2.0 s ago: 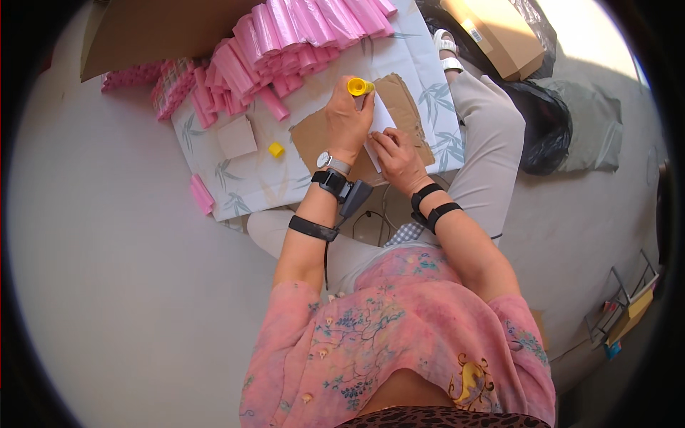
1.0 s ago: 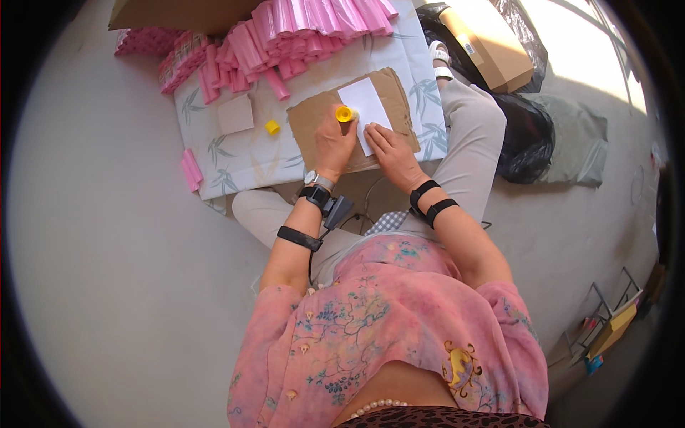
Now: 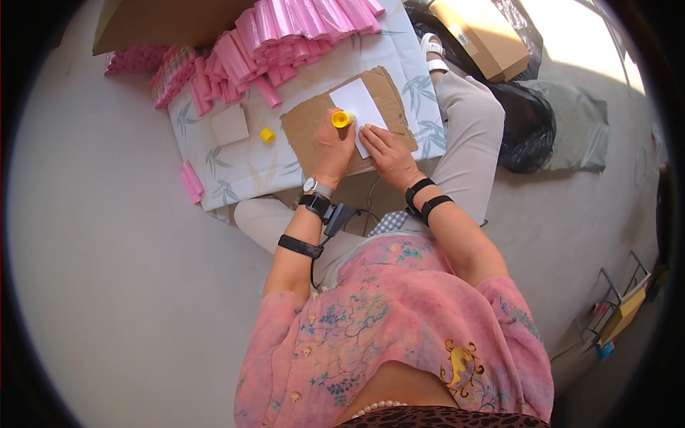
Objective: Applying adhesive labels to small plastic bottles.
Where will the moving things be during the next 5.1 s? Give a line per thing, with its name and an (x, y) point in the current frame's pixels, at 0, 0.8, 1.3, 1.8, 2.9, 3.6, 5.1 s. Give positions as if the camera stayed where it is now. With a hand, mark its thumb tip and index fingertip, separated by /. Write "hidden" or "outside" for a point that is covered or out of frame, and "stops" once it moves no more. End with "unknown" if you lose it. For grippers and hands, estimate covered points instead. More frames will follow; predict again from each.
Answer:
yellow glue stick: (342, 119) (333, 120) (340, 106) (369, 114) (329, 110) (325, 110) (333, 86)
left hand: (356, 124)/(346, 114) (345, 124)/(334, 114) (355, 111)/(343, 102) (380, 118)/(366, 111) (341, 109)/(323, 106) (340, 110)/(324, 111) (347, 90)/(334, 89)

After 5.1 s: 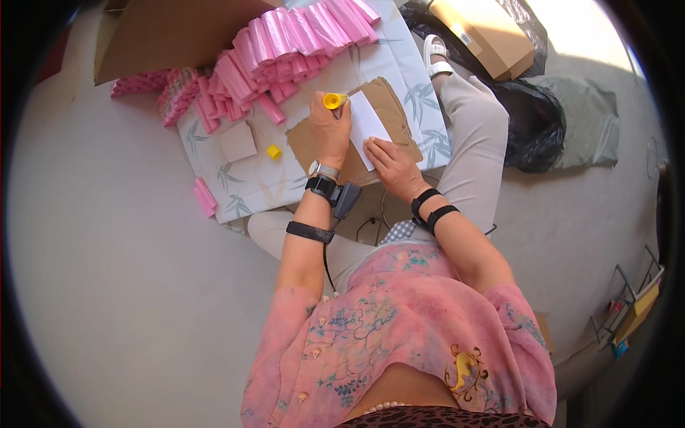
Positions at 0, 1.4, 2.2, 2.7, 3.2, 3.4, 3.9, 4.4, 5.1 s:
yellow glue stick: (335, 101) (292, 85) hidden hidden (215, 127) stops
pink plastic roll: (207, 196) (207, 196) (207, 196) (207, 196) (207, 184) (209, 184) (222, 177) (259, 207) (310, 220)
left hand: (350, 104)/(336, 103) (306, 87)/(287, 87) (222, 122)/(222, 116) (217, 132)/(211, 120) (217, 190)/(213, 187) (215, 188)/(212, 186) (229, 184)/(225, 181) (266, 213)/(264, 194) (326, 215)/(299, 214)
right hand: (381, 167)/(368, 146) (387, 164)/(373, 145) (393, 156)/(376, 142) (402, 154)/(381, 138) (405, 151)/(382, 135) (403, 150)/(382, 136) (398, 148)/(379, 134) (393, 144)/(374, 132) (314, 208)/(299, 174)

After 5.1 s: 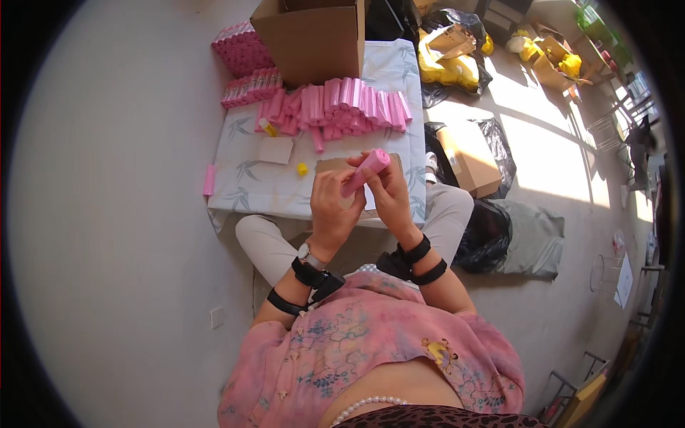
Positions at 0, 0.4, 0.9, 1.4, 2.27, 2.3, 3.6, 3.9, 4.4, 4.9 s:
pink plastic roll: (365, 172) (385, 169) (383, 182) (377, 202) (383, 189) (384, 189) (386, 203) (392, 199) (386, 190) (388, 225)
left hand: (360, 188)/(353, 172) (335, 167)/(356, 170) (368, 181)/(381, 192) (377, 201)/(389, 214) (386, 198)/(383, 193) (386, 195)/(381, 189) (386, 215)/(382, 214) (393, 215)/(389, 217) (390, 206)/(385, 207) (390, 234)/(386, 229)
right hand: (366, 171)/(364, 152) (408, 156)/(390, 148) (393, 167)/(382, 158) (381, 181)/(363, 183) (385, 160)/(377, 169) (385, 159)/(378, 166) (396, 165)/(397, 167) (398, 161)/(399, 164) (388, 149)/(391, 153) (395, 173)/(398, 176)

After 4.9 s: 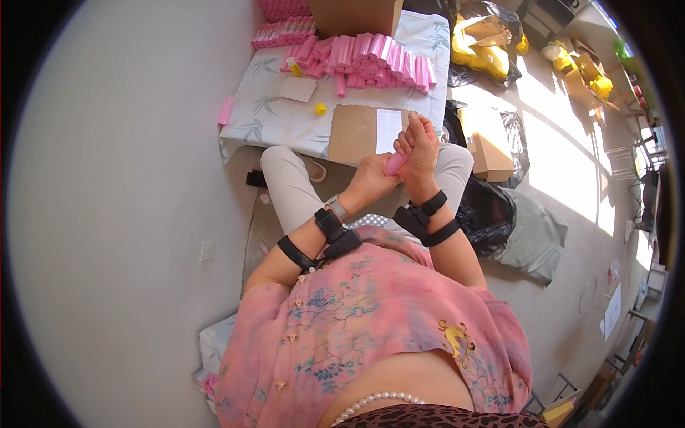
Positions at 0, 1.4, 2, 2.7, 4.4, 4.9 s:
pink plastic roll: (398, 160) (400, 155) (396, 149) (387, 151) (388, 143) (388, 143)
left hand: (398, 178)/(395, 173) (398, 147)/(401, 161) (387, 151)/(387, 152) (379, 152)/(387, 144) (377, 147)/(378, 141) (376, 148)/(377, 140)
right hand: (413, 115)/(415, 120) (428, 118)/(420, 119) (424, 124)/(403, 128) (399, 150)/(394, 147) (400, 145)/(396, 141) (398, 144)/(396, 140)

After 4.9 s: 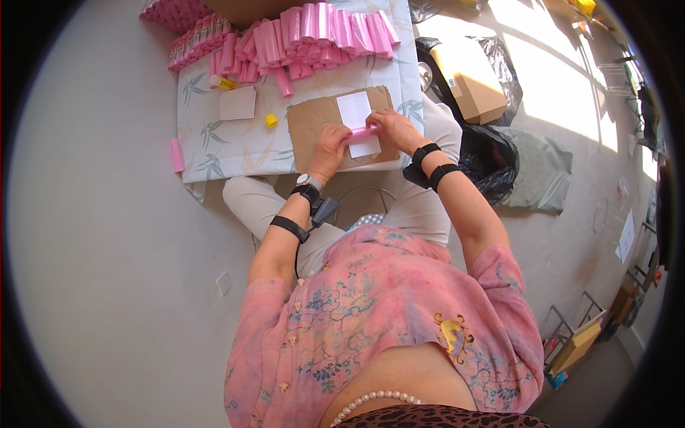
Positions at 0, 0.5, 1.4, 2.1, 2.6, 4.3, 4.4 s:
left hand: (350, 143)/(349, 135) (354, 159)/(354, 150) (347, 134)/(344, 132) (347, 131)/(344, 131) (360, 142)/(364, 131) (363, 137)/(364, 130) (364, 137)/(364, 130)
right hand: (373, 129)/(370, 125) (377, 130)/(371, 126) (381, 130)/(371, 124) (383, 135)/(363, 127) (381, 134)/(364, 126) (376, 146)/(372, 137) (375, 148)/(370, 139)

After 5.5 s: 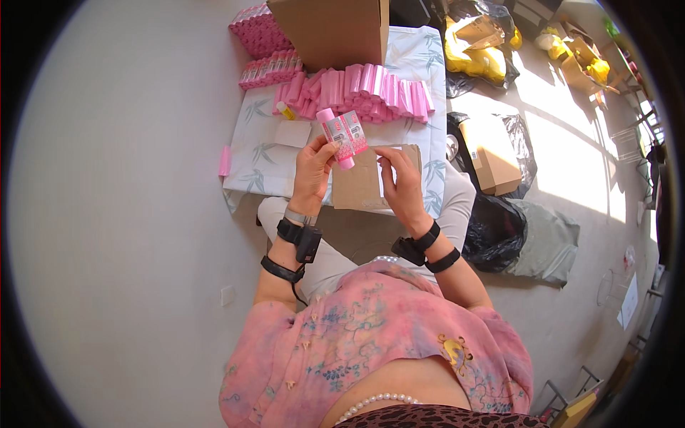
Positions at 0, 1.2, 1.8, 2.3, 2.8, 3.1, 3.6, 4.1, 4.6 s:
pink plastic roll: (335, 139) (447, 140) (455, 142) (453, 141) (452, 137) (451, 139) stops
printed paper label with white back: (346, 134) (440, 125) (451, 129) (448, 127) (451, 126) (451, 128) (449, 128) stops
left hand: (335, 144)/(338, 134) (435, 159)/(452, 134) (444, 161)/(462, 136) (440, 161)/(456, 133) (440, 151)/(458, 129) (444, 156)/(458, 131) (445, 159)/(455, 134) (440, 162)/(450, 136) (436, 154)/(452, 135)
right hand: (386, 165)/(380, 151) (446, 154)/(450, 128) (456, 155)/(461, 130) (453, 153)/(457, 131) (456, 147)/(458, 127) (456, 149)/(458, 130) (454, 151)/(457, 131) stops

